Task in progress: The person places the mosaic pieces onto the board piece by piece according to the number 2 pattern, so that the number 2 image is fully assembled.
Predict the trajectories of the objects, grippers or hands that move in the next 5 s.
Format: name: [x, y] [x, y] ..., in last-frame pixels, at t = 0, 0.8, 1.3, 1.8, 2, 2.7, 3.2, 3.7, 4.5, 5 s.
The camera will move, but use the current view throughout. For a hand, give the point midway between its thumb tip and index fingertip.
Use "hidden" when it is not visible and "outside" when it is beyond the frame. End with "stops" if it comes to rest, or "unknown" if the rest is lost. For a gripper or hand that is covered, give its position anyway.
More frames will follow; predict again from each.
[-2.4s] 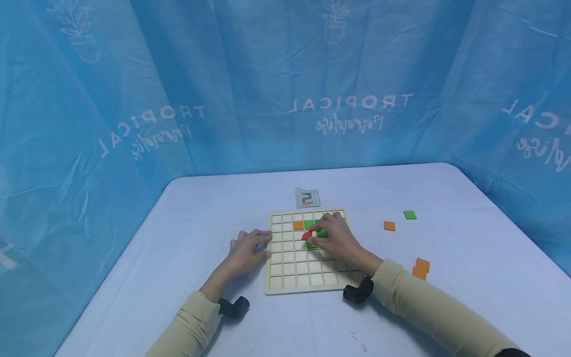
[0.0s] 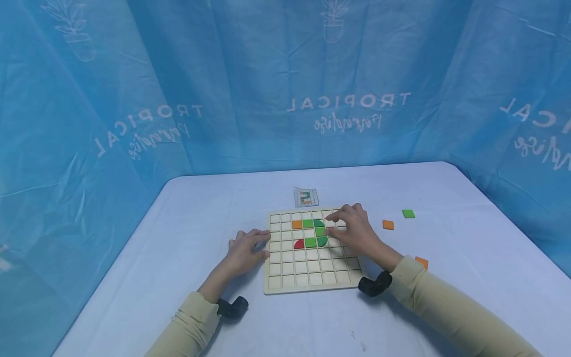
green square tile: [408, 213] [408, 213] [408, 213] [408, 213] [408, 214] [409, 215] [410, 216] [403, 210] [358, 224] [327, 237]
right hand: [319, 225] [378, 208] [393, 209] [397, 212] [396, 213] [399, 216] [400, 215] [393, 211] [348, 224] [319, 237]

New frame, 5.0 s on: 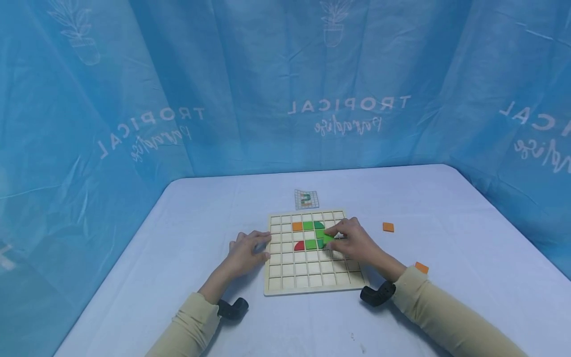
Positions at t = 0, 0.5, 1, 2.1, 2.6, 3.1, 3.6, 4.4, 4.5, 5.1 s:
green square tile: [327, 239] [308, 249] [301, 254] stops
right hand: [319, 239] [299, 250] [291, 254] [291, 254] [313, 236] [350, 223] [370, 221] [379, 225] stops

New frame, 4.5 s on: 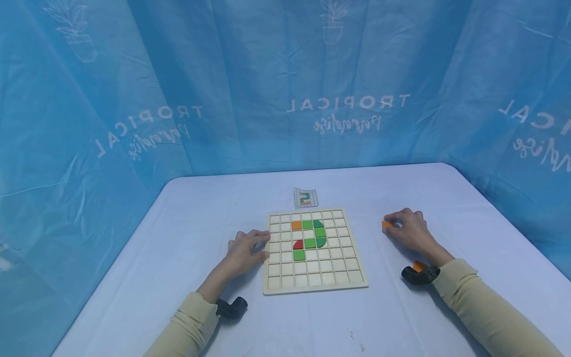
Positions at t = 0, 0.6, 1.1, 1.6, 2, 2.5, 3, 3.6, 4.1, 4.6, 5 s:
orange square tile: [386, 225] [386, 226] [384, 225] [374, 221] [357, 227] [333, 242] [315, 255] [301, 264] stops
right hand: [378, 224] [378, 225] [376, 224] [366, 222] [350, 227] [325, 243] [306, 255] [292, 264] stops

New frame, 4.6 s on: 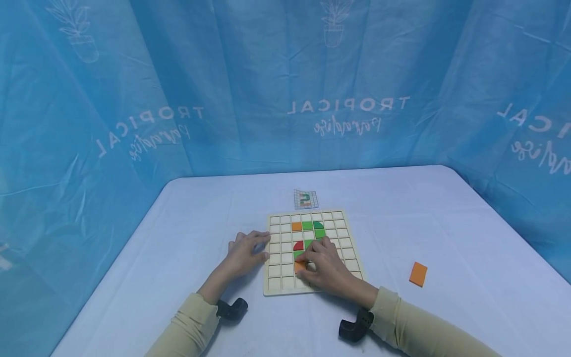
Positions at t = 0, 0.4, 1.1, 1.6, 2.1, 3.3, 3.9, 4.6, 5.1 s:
orange square tile: [419, 269] [419, 269] [419, 269] [419, 269] [419, 269] [420, 268] [418, 266] [376, 255] [341, 257]
right hand: [290, 267] [290, 267] [325, 257] [363, 257] [395, 260] [412, 269] [408, 266] [369, 254] [332, 257]

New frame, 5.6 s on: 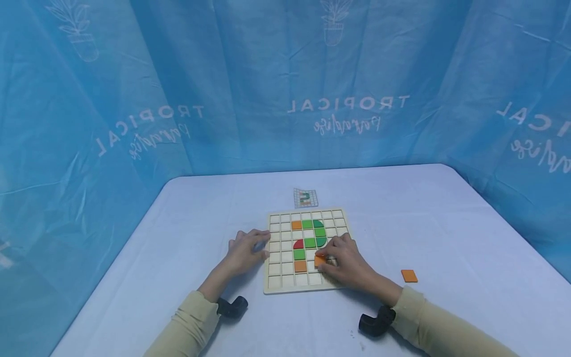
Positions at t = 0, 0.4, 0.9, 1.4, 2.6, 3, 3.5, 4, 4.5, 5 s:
orange square tile: [409, 276] [409, 276] [409, 276] [409, 276] [409, 276] [409, 276] [410, 276] [409, 276] [401, 272] [369, 262]
right hand: [310, 261] [304, 263] [304, 264] [309, 264] [376, 267] [388, 273] [394, 276] [395, 276] [389, 270] [358, 261]

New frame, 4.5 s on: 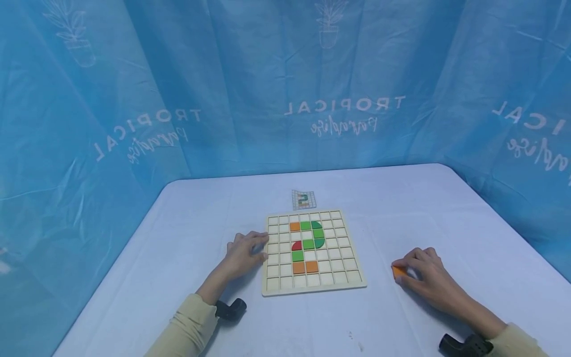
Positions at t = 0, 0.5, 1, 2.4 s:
orange square tile: [399, 272] [367, 262] [341, 262] [324, 265]
right hand: [387, 270] [356, 262] [330, 262] [314, 265]

